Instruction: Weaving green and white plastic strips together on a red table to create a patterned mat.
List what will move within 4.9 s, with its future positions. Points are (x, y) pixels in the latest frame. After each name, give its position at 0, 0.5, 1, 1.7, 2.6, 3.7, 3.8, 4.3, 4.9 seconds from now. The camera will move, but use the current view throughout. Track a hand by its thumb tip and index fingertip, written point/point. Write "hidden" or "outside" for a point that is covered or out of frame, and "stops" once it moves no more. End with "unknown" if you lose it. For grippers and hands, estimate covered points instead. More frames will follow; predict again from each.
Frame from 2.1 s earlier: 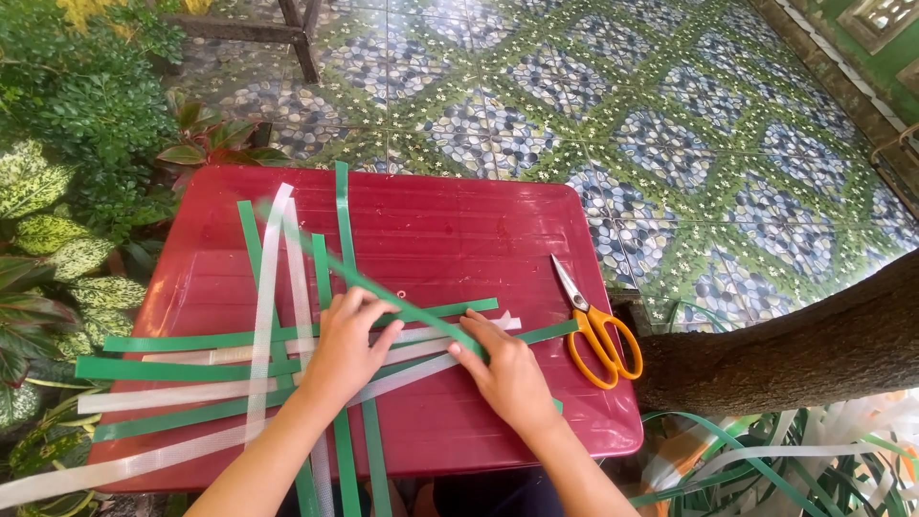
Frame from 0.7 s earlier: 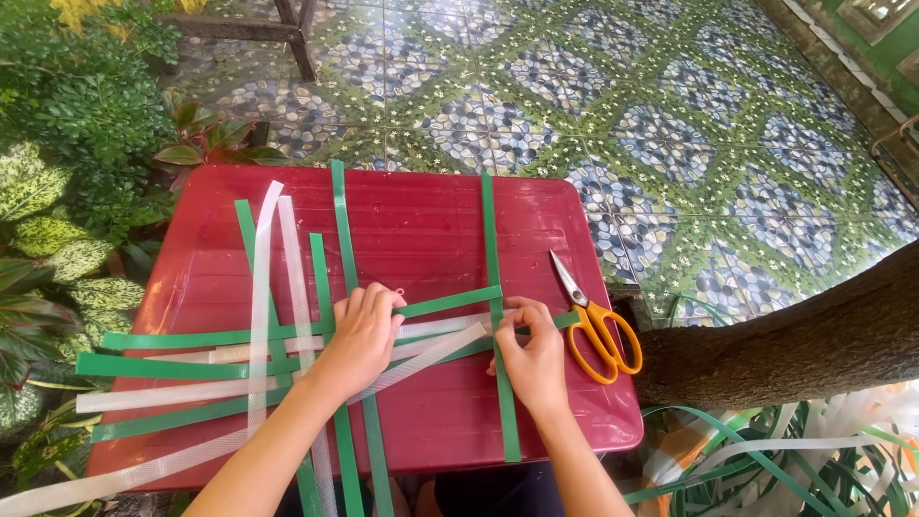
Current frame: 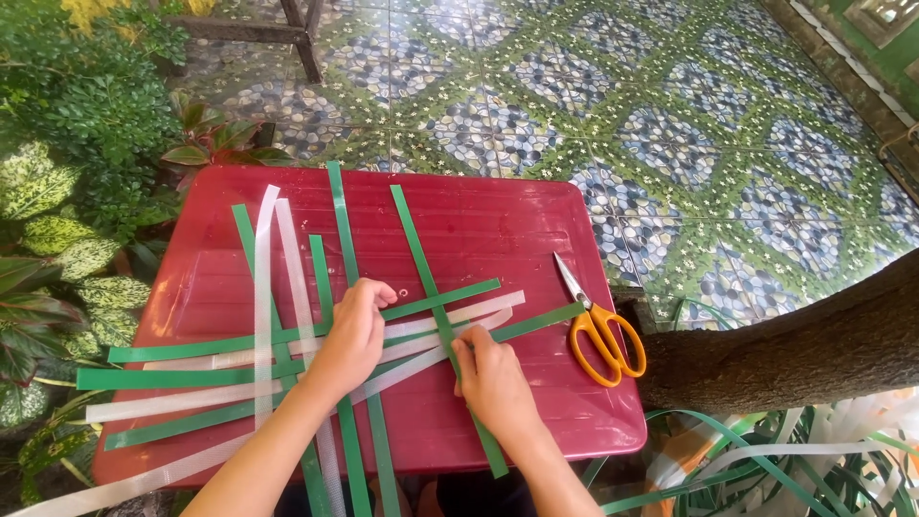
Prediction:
green plastic strip: (444, 325) (450, 323) (449, 321) (446, 320) (444, 318) (482, 300) (488, 293) (470, 306) (464, 309)
left hand: (376, 314)/(392, 303) (340, 275)/(370, 282) (391, 370)/(379, 310) (398, 404)/(362, 311) (382, 400)/(366, 309) (389, 342)/(389, 327) (388, 343)/(388, 327) (345, 352)/(405, 317) (394, 346)/(396, 328)
right hand: (458, 345)/(457, 354) (470, 367)/(462, 339) (470, 364)/(463, 338) (468, 363)/(461, 338) (469, 362)/(459, 339) (533, 321)/(519, 304) (541, 307)/(526, 292) (533, 329)/(514, 321) (528, 329)/(512, 325)

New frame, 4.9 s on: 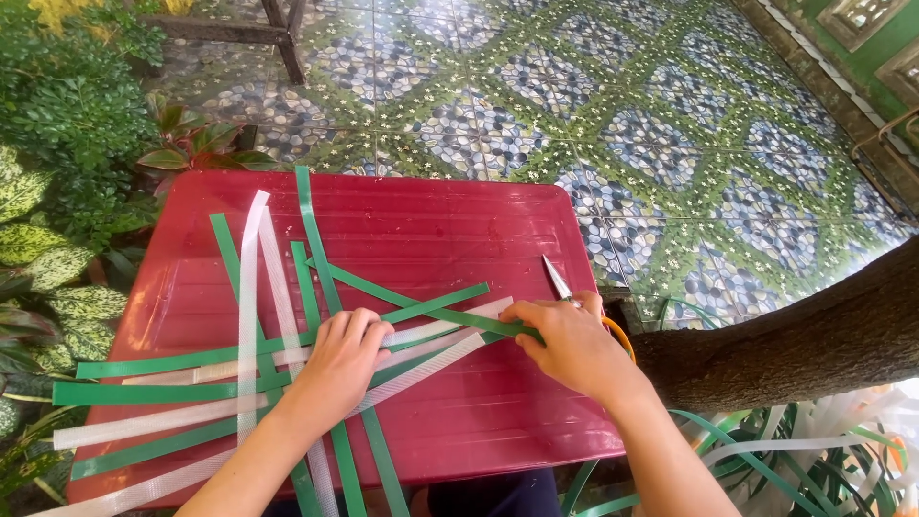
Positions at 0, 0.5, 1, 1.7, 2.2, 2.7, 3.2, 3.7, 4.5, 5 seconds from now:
green plastic strip: (457, 316) (466, 299) (446, 315) (439, 326) (436, 328) (437, 320) (438, 315) (442, 314) (429, 340) (429, 339)
left hand: (385, 353)/(387, 335) (384, 355)/(381, 340) (389, 354)/(385, 318) (392, 360)/(401, 329) (400, 360)/(394, 342) (401, 354)/(394, 344) (414, 356)/(395, 345) (412, 353)/(394, 345) (413, 355)/(412, 335) (414, 354)/(408, 340)
right hand: (522, 335)/(505, 331) (529, 306)/(514, 297) (516, 339)/(497, 326) (502, 354)/(483, 334) (502, 358)/(485, 336) (501, 347)/(483, 331) (502, 337)/(486, 321) (507, 335)/(492, 318) (473, 389)/(474, 334) (474, 386)/(494, 333)

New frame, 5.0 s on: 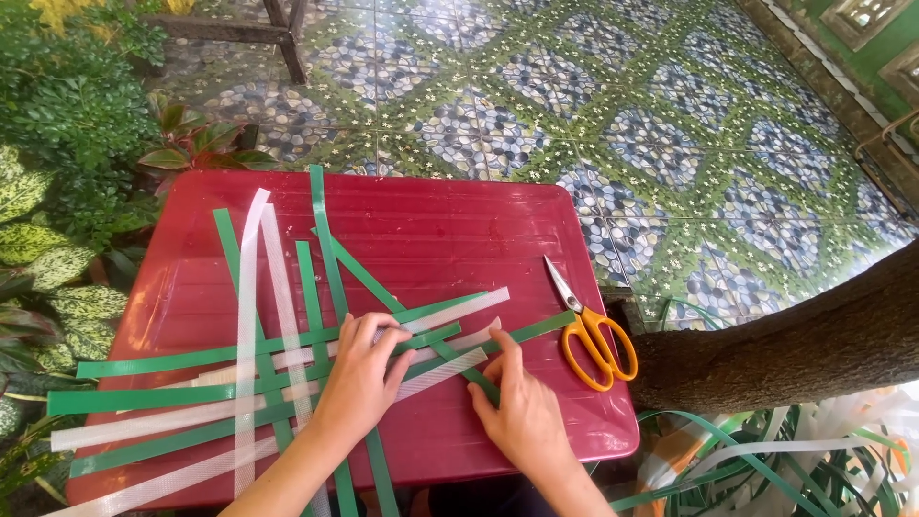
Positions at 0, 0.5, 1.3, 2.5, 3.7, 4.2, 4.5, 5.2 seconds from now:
green plastic strip: (429, 339) (460, 312) (456, 314) (467, 297) (461, 270) (443, 305) (446, 298) (448, 308)
left hand: (415, 354)/(409, 340) (415, 355)/(411, 347) (413, 354)/(413, 343) (406, 348)/(339, 279) (404, 352)/(421, 327) (403, 353)/(414, 349) (405, 353)/(409, 324) (405, 357)/(397, 346)
right hand: (475, 386)/(494, 333) (518, 332)/(521, 315) (512, 339)/(511, 326) (521, 311)/(516, 293) (520, 274)/(513, 260) (500, 329)/(493, 318) (503, 318)/(500, 308) (507, 339)/(504, 325)

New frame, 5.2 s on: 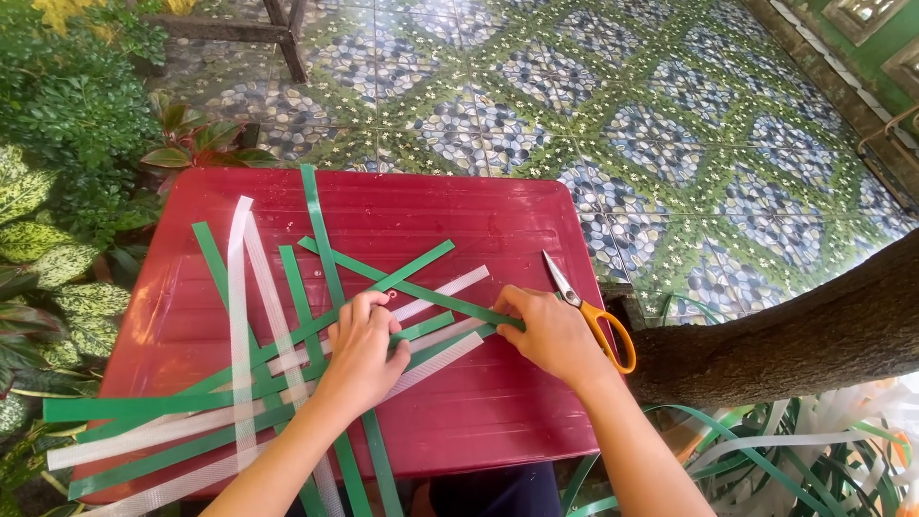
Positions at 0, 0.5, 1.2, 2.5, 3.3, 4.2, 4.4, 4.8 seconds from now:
green plastic strip: (447, 302) (423, 319) (421, 319) (432, 326) (439, 325) (448, 322) (449, 324) (443, 329)
left hand: (404, 350)/(396, 340) (403, 343)/(396, 335) (431, 359)/(410, 345) (424, 349)/(410, 350) (431, 375)/(415, 348) (434, 377)/(424, 346) (394, 374)/(423, 351) (380, 393)/(431, 356)
right hand: (505, 332)/(502, 318) (485, 353)/(483, 337) (486, 372)/(489, 359) (535, 378)/(527, 358) (546, 372)/(539, 352) (556, 351)/(545, 339) (560, 354)/(547, 344) (555, 374)/(548, 363)

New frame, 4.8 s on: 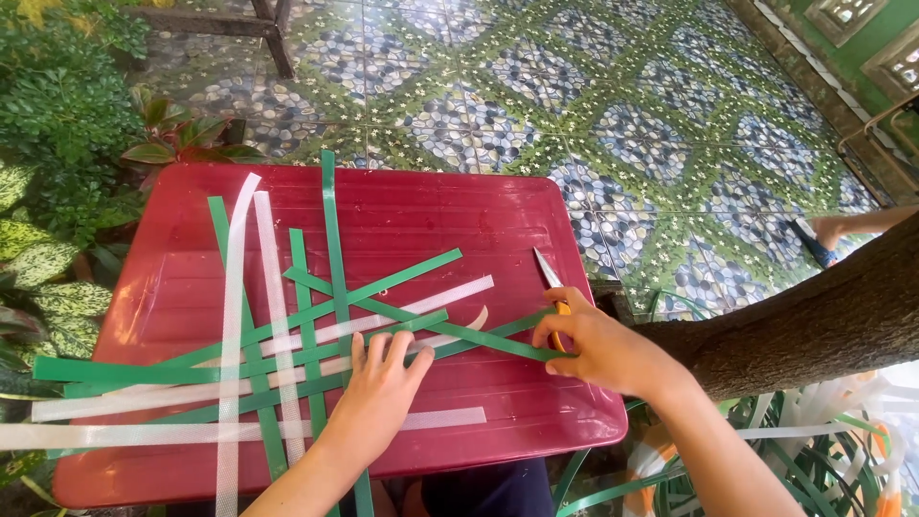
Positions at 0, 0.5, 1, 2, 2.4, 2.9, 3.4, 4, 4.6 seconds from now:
green plastic strip: (435, 326) (433, 328) (435, 326) (434, 332) (433, 340) (427, 352) (424, 356) (407, 348) (411, 355)
woven mat of green and white strips: (289, 362) (288, 362) (288, 361) (286, 361) (286, 359) (289, 357) (296, 354) (327, 351) (339, 349)
left hand: (371, 391)/(423, 353) (431, 377)/(414, 357) (450, 406)/(418, 388) (445, 389)/(421, 371) (417, 364)/(420, 348) (378, 341)/(377, 305) (355, 424)/(328, 327) (392, 411)/(367, 321) (395, 418)/(378, 321)
right hand: (546, 371)/(540, 359) (540, 385)/(531, 372) (544, 382)/(534, 359) (537, 306)/(521, 365) (531, 364)/(515, 361) (454, 401)/(461, 395) (426, 385)/(436, 378) (412, 374)/(429, 377) (418, 387)/(411, 299)

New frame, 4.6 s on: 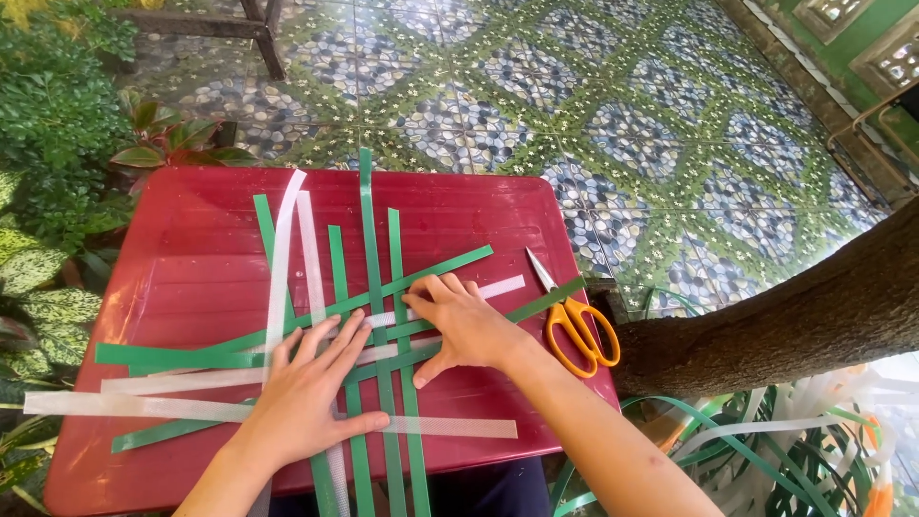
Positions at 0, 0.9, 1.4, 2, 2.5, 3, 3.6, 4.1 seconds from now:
green plastic strip: (405, 356) (407, 366) (414, 369) (419, 370) stops
left hand: (390, 420)/(371, 323) (405, 408)/(363, 304) (405, 388)/(373, 309) (297, 456)/(289, 326) (293, 454)/(280, 348) (298, 446)/(254, 331) (310, 436)/(262, 368) (303, 437)/(256, 366)
right hand: (412, 388)/(404, 300) (391, 342)/(400, 283) (407, 327)/(419, 309) (432, 386)/(421, 296) (427, 373)/(417, 300) (440, 372)/(423, 305) (299, 350)/(287, 328) (292, 366)/(282, 325)

